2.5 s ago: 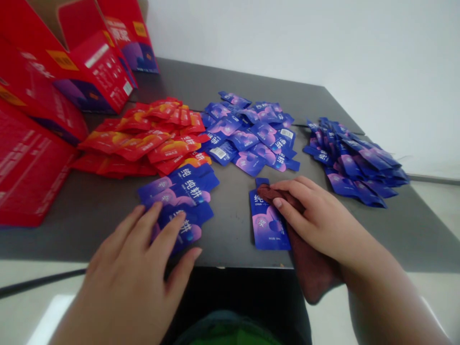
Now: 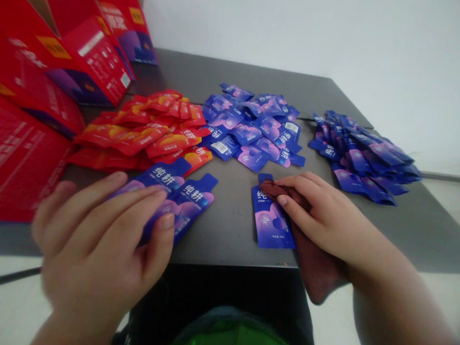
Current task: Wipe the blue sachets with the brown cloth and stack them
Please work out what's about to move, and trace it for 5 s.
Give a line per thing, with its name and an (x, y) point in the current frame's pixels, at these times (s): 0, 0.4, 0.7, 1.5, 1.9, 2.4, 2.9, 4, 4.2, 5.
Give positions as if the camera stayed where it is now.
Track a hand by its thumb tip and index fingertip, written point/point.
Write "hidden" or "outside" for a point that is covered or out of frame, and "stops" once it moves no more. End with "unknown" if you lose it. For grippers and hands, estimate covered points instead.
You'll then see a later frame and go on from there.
brown cloth: (316, 259) (315, 258) (317, 285) (332, 295) (326, 269) (332, 248) (316, 285) (309, 285) (320, 266) (312, 278)
blue sachet: (272, 218) (272, 218) (273, 203) (277, 208) (276, 220) (277, 193) (266, 207) (273, 211) (278, 228) (275, 219)
blue sachet: (147, 184) (140, 194) stops
left hand: (165, 225)/(167, 199) (292, 249)/(257, 184) (278, 234)/(265, 179) (285, 248)/(268, 180) (283, 247)/(268, 181) (278, 223)/(285, 199) (273, 246)/(263, 179) (280, 256)/(272, 190) (286, 255)/(271, 189) (276, 257)/(269, 191)
right hand: (280, 197)/(271, 186) (290, 196)/(279, 187) (275, 236)/(265, 239) (285, 236)/(275, 234) (274, 206)/(274, 209) (309, 174)/(311, 175) (273, 230)/(266, 228) (273, 243)/(269, 244) (277, 206)/(275, 206) (280, 247)/(276, 248)

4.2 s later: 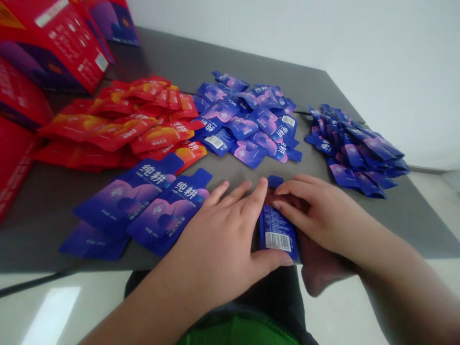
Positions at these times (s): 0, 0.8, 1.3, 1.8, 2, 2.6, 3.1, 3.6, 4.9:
brown cloth: (320, 263) (313, 277) (322, 256) (313, 274) (319, 267) (330, 251) (333, 245) (329, 246) (332, 252)
blue sachet: (277, 226) (274, 216) (278, 222) (274, 220) (277, 225) (273, 204) (273, 202) (281, 201) (262, 204)
left hand: (285, 254)/(270, 186) (275, 255)/(267, 188) (277, 255)/(266, 188) (280, 254)/(268, 188) (279, 256)/(268, 189) (254, 225)/(270, 204) (246, 209)/(259, 195) (275, 220)/(265, 188) (255, 214)/(252, 205)
right hand: (276, 203)/(273, 203) (280, 246)/(276, 246) (285, 193)/(281, 192) (282, 240)/(276, 238) (279, 212)/(275, 213) (294, 185)/(294, 184) (281, 176)/(279, 170) (280, 185)/(277, 162) (303, 205)/(310, 204)

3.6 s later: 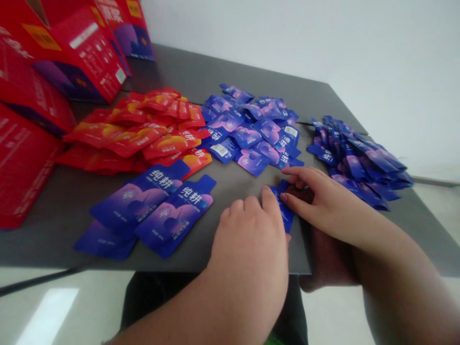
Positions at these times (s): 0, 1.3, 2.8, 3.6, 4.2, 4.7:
brown cloth: (331, 257) (332, 262) (316, 262) (310, 262) (324, 261) (324, 261)
blue sachet: (283, 209) (264, 212) (265, 225) (270, 232) (250, 187) (297, 169)
left hand: (277, 228)/(267, 195) (257, 221)/(255, 212) (275, 247)/(259, 210) (288, 284)/(266, 215) (239, 176)/(239, 168) (287, 187)/(276, 180)
right hand: (283, 194)/(280, 171) (304, 214)/(309, 213) (296, 213)/(299, 197) (281, 187)/(271, 184) (275, 183)/(258, 180) (328, 155)/(327, 152)

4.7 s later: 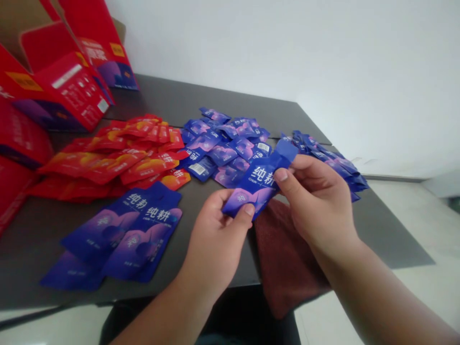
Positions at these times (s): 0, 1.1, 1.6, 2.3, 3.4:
blue sachet: (257, 184) (291, 191) (335, 163) hidden (351, 139)
blue sachet: (142, 241) (142, 241) (142, 241) (142, 241) (166, 218)
left hand: (252, 201)/(245, 195) (268, 221)/(267, 208) (280, 242)/(285, 228) (282, 245)/(285, 228) (177, 221)/(165, 191)
right hand: (275, 172)/(276, 169) (314, 169)/(321, 164) (338, 147)/(337, 145) (312, 167)/(310, 161) (364, 138)/(360, 134)

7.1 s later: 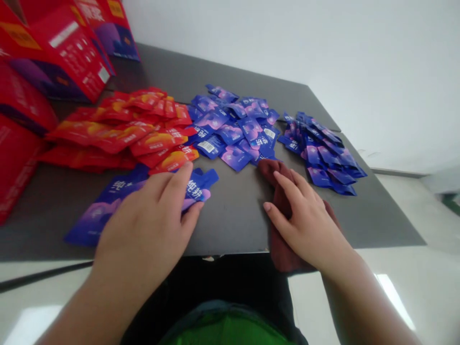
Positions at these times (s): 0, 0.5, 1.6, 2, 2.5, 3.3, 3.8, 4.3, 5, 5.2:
brown cloth: (286, 225) (284, 238) (269, 246) (263, 252) (266, 254) (267, 246) (271, 247) (273, 239) (280, 241) (280, 244)
blue sachet: (190, 194) (240, 208) (234, 216) (234, 216) (234, 216) (237, 221) (239, 216) stops
left hand: (194, 197)/(190, 165) (243, 220)/(240, 172) unknown
right hand: (269, 205)/(270, 176) (274, 219)/(272, 190) (249, 197)/(244, 195) (247, 199)/(243, 195) (247, 198)/(242, 195) (248, 206)/(245, 201) (240, 206)/(243, 212) (254, 196)/(245, 192) (250, 188)/(246, 191) (254, 196)/(248, 193)

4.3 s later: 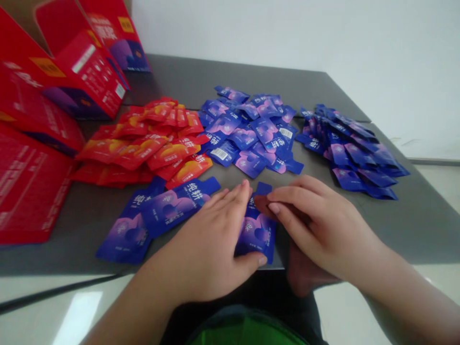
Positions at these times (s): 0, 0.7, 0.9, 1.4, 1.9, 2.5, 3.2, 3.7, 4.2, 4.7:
brown cloth: (303, 265) (309, 262) (311, 269) (303, 283) (312, 267) (304, 284) (322, 245) (329, 277) (324, 268) (333, 251)
blue sachet: (257, 230) (257, 228) (258, 229) (255, 224) (258, 227) (255, 225) (263, 204) (269, 232) (266, 226) (265, 210)
left hand: (259, 252)/(255, 184) (259, 254)/(252, 187) (264, 266)/(253, 187) (263, 262)/(253, 188) (265, 262)/(254, 189) (265, 262)/(253, 189) (258, 231)/(279, 201) (277, 257)/(271, 206) (274, 259)/(259, 189) (267, 238)/(249, 177)
right hand: (275, 209)/(264, 204) (269, 197)/(265, 200) (275, 208)/(268, 205) (257, 240)/(252, 247) (267, 202)/(262, 201) (261, 241)/(253, 244) (304, 178)/(305, 172) (288, 221)/(284, 212) (270, 221)/(262, 227) (276, 193)/(269, 190)

